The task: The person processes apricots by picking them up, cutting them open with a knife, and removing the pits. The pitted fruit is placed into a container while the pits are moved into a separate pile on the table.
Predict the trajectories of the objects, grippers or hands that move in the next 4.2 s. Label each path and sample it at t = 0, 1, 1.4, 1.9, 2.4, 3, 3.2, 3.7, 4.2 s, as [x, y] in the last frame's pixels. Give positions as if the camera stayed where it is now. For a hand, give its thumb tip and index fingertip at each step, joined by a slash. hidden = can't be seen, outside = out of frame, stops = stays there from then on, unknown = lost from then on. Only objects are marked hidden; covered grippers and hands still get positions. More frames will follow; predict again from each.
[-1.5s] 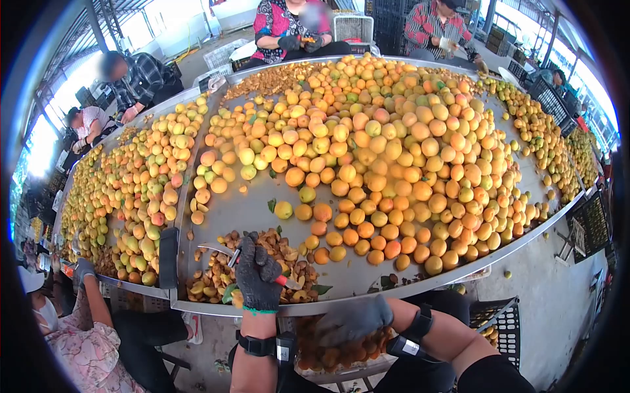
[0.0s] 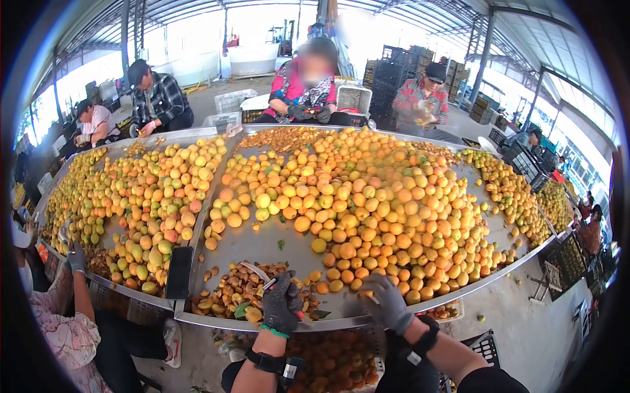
red-handled curved knife: [269, 283] [295, 339] [326, 327] [354, 308] [335, 292] [306, 278] [323, 276] [345, 285] [337, 282]
whole orange apricot: hidden hidden hidden hidden hidden [344, 290] [341, 286] [348, 281] [342, 275]
left hand: [288, 277]/[293, 275] [311, 337]/[315, 336] [346, 342]/[344, 331] [363, 318]/[367, 318] [346, 294]/[347, 294] [319, 280]/[319, 286] [330, 288]/[327, 288] [349, 299]/[347, 298] [348, 291]/[349, 288]
right hand: [364, 300]/[362, 290] [364, 392]/[361, 382] [355, 344]/[350, 328] [361, 297]/[355, 298] [350, 228]/[347, 212] [352, 277]/[337, 273] [344, 276]/[333, 270] [352, 270]/[348, 271] [351, 262]/[338, 264]

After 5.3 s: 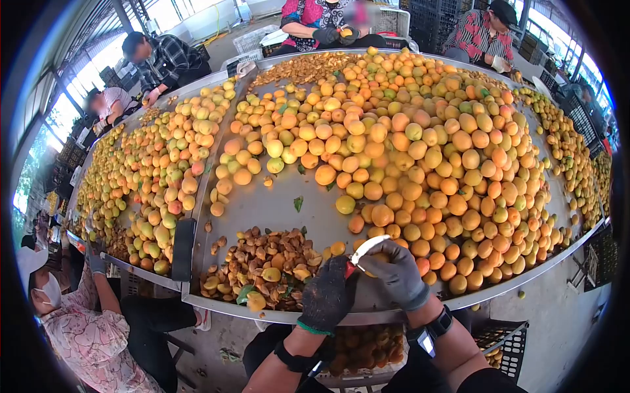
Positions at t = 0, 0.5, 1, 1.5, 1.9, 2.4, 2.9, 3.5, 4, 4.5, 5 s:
red-handled curved knife: [355, 258] [354, 273] [344, 263] [349, 263] [349, 266] [346, 262] [346, 261] [353, 258] [355, 258] [358, 257] [359, 254]
left hand: [356, 276]/[345, 264] [363, 283]/[351, 267] [362, 281]/[349, 265] [368, 292]/[354, 269] [371, 293]/[354, 270] [365, 282]/[348, 262] [366, 282]/[360, 264] [361, 279]/[356, 264] [363, 275]/[358, 261] [365, 275]/[360, 258] [362, 269]/[361, 255]

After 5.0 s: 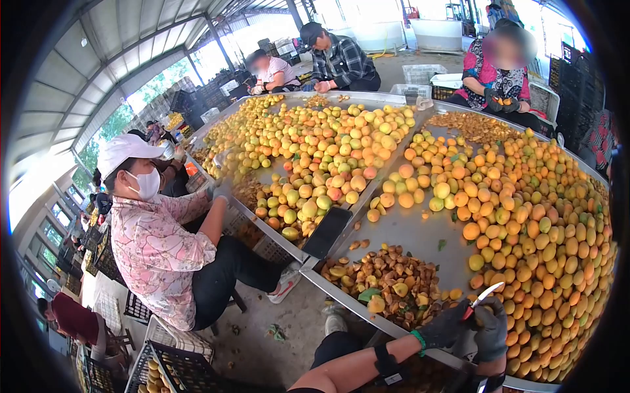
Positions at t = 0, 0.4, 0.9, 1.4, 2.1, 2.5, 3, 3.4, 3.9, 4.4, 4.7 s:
red-handled curved knife: [474, 304] [476, 303] [475, 303] [478, 302] [484, 302] stops
right hand: [479, 310]/[480, 305] [481, 311]/[481, 306] [481, 309]/[481, 304] [484, 308]/[484, 304] [492, 305]/[493, 300] [490, 306]/[491, 301] [489, 309]/[490, 302] [491, 308]/[492, 302] stops

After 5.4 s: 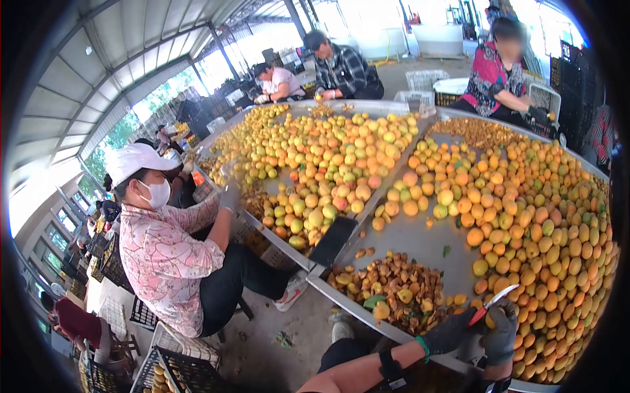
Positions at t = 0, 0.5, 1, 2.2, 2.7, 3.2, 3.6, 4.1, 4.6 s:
red-handled curved knife: [486, 307] [488, 306] [489, 307] [485, 323] [484, 315] [474, 289] [469, 328] [470, 333] [477, 334]
whole orange apricot: [492, 319] [492, 318] [492, 319] [497, 328] [496, 320] [528, 300] [518, 313] [513, 320] [518, 318]
left hand: [474, 328]/[479, 311] [475, 328]/[480, 313] [480, 327]/[480, 311] [478, 336]/[477, 321] [481, 334]/[478, 323] [477, 319]/[479, 305] [470, 343]/[473, 332] [473, 342]/[472, 332] [478, 339]/[477, 332]
right hand: [496, 310]/[495, 304] [496, 310]/[496, 304] [497, 308]/[497, 304] [507, 314]/[500, 310] [507, 302]/[496, 303] [540, 298]/[530, 284] [518, 325]/[515, 296] [499, 340]/[507, 310] [500, 332]/[515, 310]

